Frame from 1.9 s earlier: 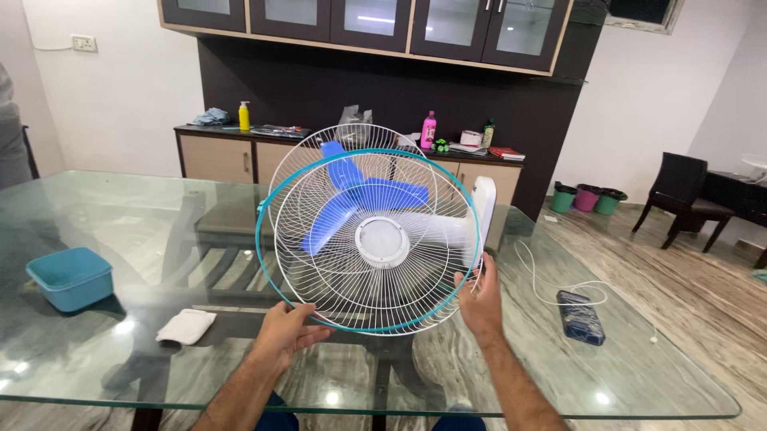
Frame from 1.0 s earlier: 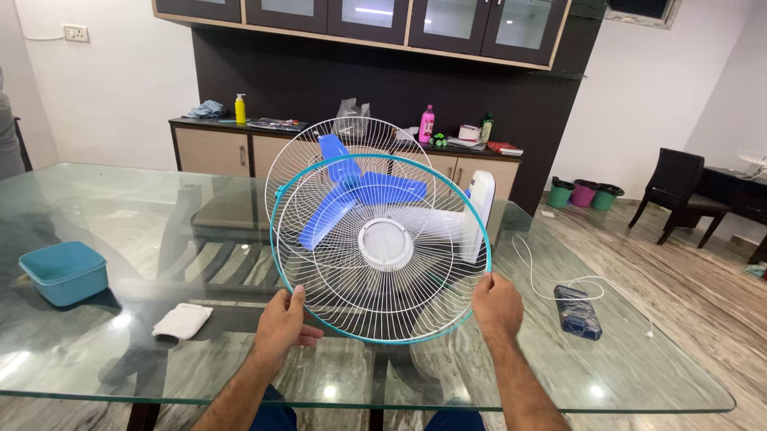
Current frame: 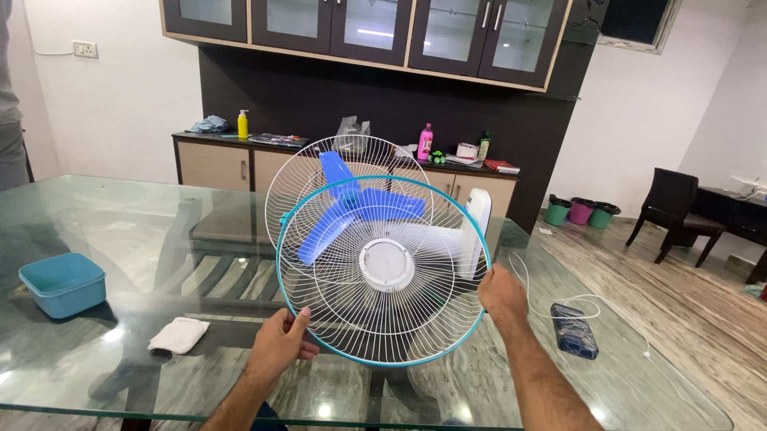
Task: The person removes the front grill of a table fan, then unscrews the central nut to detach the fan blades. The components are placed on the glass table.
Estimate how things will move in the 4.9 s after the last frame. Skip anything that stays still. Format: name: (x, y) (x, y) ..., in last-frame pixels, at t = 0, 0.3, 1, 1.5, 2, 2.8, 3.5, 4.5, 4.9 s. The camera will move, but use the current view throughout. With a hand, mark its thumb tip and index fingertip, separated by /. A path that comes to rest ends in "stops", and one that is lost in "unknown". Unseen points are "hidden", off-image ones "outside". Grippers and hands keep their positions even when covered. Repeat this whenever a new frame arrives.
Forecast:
white wire front grill: (385, 267) (378, 267) (383, 271) (374, 266) (376, 267) (387, 273) (380, 276) (171, 223) (144, 237)
teal plastic rim ring: (383, 271) (376, 273) (383, 275) (374, 272) (373, 272) (384, 277) (379, 281) (203, 249) (195, 263)
left hand: (305, 309)/(307, 328) (297, 307)/(302, 321) (296, 307)/(301, 326) (291, 311)/(301, 326) (292, 308)/(299, 327) (296, 309)/(291, 313) (300, 320)/(282, 296) (106, 273)/(69, 272) (97, 267)/(42, 273)
right hand: (489, 271)/(490, 273) (471, 291)/(473, 280) (491, 277)/(493, 280) (484, 284)/(479, 288) (468, 309)/(465, 313) (486, 294)/(486, 282) (474, 293)/(474, 292) (442, 310)/(443, 305) (430, 315)/(432, 312)

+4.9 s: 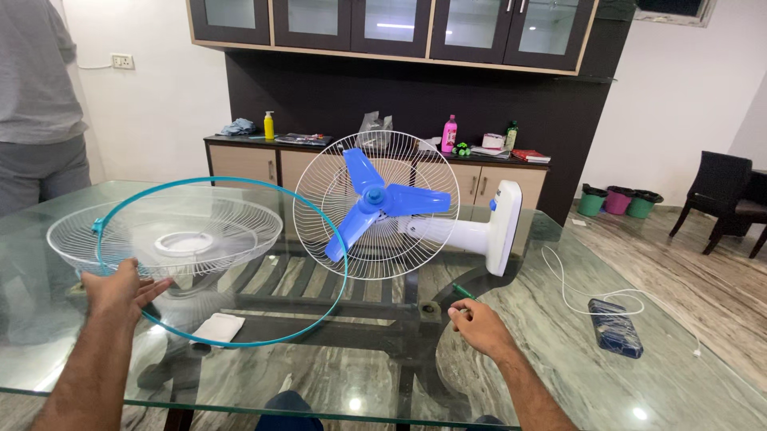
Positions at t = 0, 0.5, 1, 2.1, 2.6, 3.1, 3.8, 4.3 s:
white wire front grill: (174, 237) (205, 234) stops
teal plastic rim ring: (222, 261) (233, 311) (247, 343) (198, 238) (197, 245) stops
blue three-blade propeller: (376, 199) (376, 199) (376, 199) (376, 199) (376, 199) (376, 199) (370, 234) (373, 234)
blue central cap nut: (375, 195) (375, 195) (375, 195) (375, 195) (375, 195) (375, 195) (365, 229) (368, 227)
white table fan body with rear grill: (423, 227) (423, 227) (423, 227) (423, 227) (423, 227) (423, 227) (426, 258) (428, 257)
left hand: (135, 265)/(87, 271) (297, 283)/(276, 270) (348, 430)/(347, 388) (248, 251)/(257, 239) (356, 297)/(359, 281) (371, 300)/(365, 286) (369, 239)/(372, 216) (366, 239)/(372, 217)
right hand: (451, 311)/(454, 308) (455, 310)/(455, 312) (456, 316)/(456, 319) (455, 316)/(455, 319) (456, 319)/(455, 321) (419, 303)/(419, 299) (383, 313)/(389, 313) (385, 314)/(390, 311)

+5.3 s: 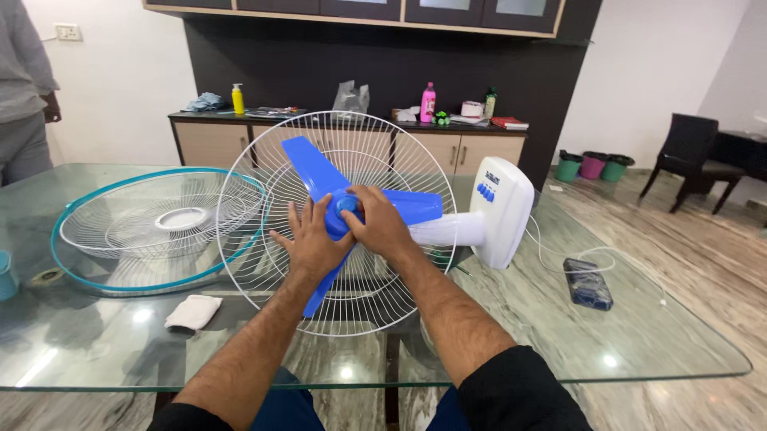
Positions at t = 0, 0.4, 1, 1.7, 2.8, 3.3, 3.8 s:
right hand: (342, 215)/(349, 195) (341, 208)/(359, 203) (347, 209)/(356, 201) (344, 209)/(357, 194) (342, 223)/(354, 220) (365, 198)/(364, 186) (363, 195)/(363, 190)

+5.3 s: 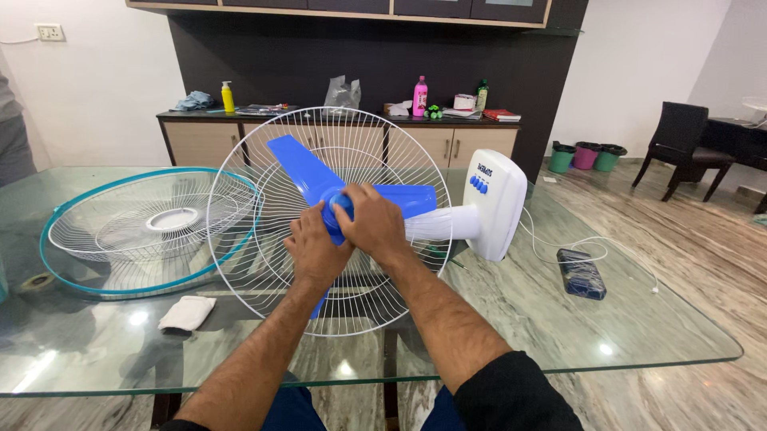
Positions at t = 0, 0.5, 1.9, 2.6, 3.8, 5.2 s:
blue central cap nut: (340, 205) (337, 202) (343, 203) (340, 212) (388, 220) (480, 267)
left hand: (356, 237)/(321, 203) (354, 237)/(319, 204) (360, 238)/(321, 205) (359, 238)/(320, 205) (351, 251)/(335, 202) (344, 249)/(338, 202)
right hand: (335, 204)/(350, 193) (339, 195)/(350, 196) (341, 200)/(350, 192) (357, 196)/(358, 189) (386, 225)/(390, 210) (476, 265)/(485, 260)

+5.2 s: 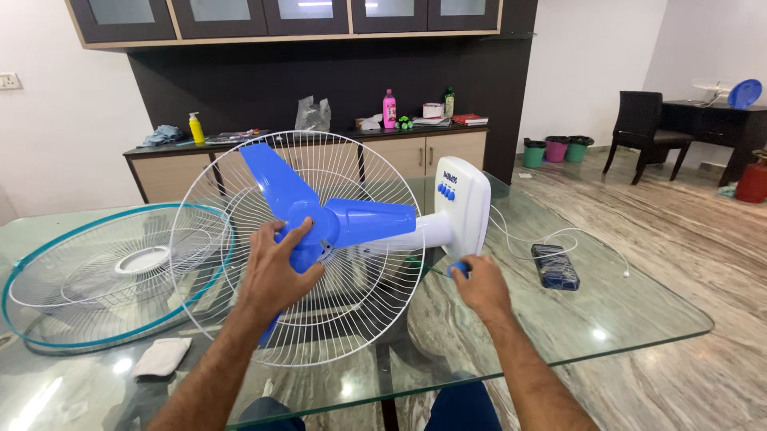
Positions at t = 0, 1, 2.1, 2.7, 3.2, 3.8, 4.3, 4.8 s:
blue three-blade propeller: (312, 227) (81, 250) (145, 262) (138, 261) stops
white table fan body with rear grill: (381, 239) (381, 239) (381, 239) (350, 240) (348, 245) (361, 245) (355, 242) (347, 247)
green-handled screwdriver: (417, 262) (417, 262) (417, 262) (417, 262) (417, 262) (417, 262) (411, 278) (460, 248)
left hand: (317, 268)/(307, 221) (119, 273)/(81, 254) (147, 243)/(158, 245) (195, 263)/(169, 239) (315, 258)/(302, 222) (316, 257)/(306, 231) stops
right hand: (452, 267)/(462, 261) (452, 280)/(461, 267) (457, 280)/(466, 270) (438, 232)/(438, 225) (509, 219)/(509, 215) (515, 229)/(511, 226) (425, 274)/(411, 271) (461, 255)/(462, 240)

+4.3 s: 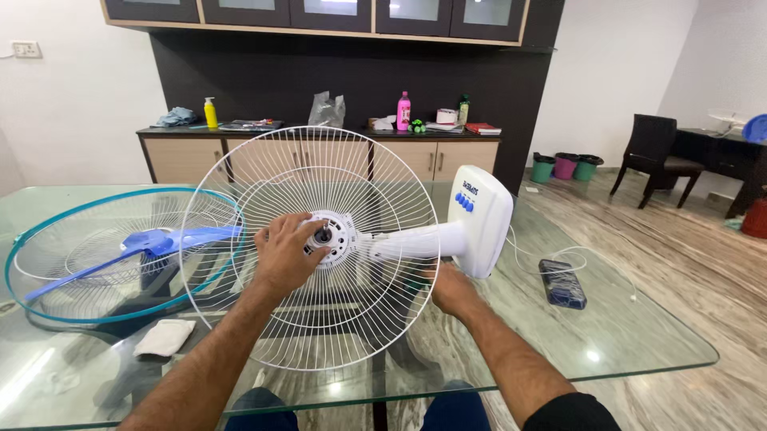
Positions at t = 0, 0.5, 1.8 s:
green-handled screwdriver: (421, 285) (477, 259) (357, 234)
right hand: (431, 282)/(417, 278) (470, 266)/(472, 252) (355, 234)/(356, 226)

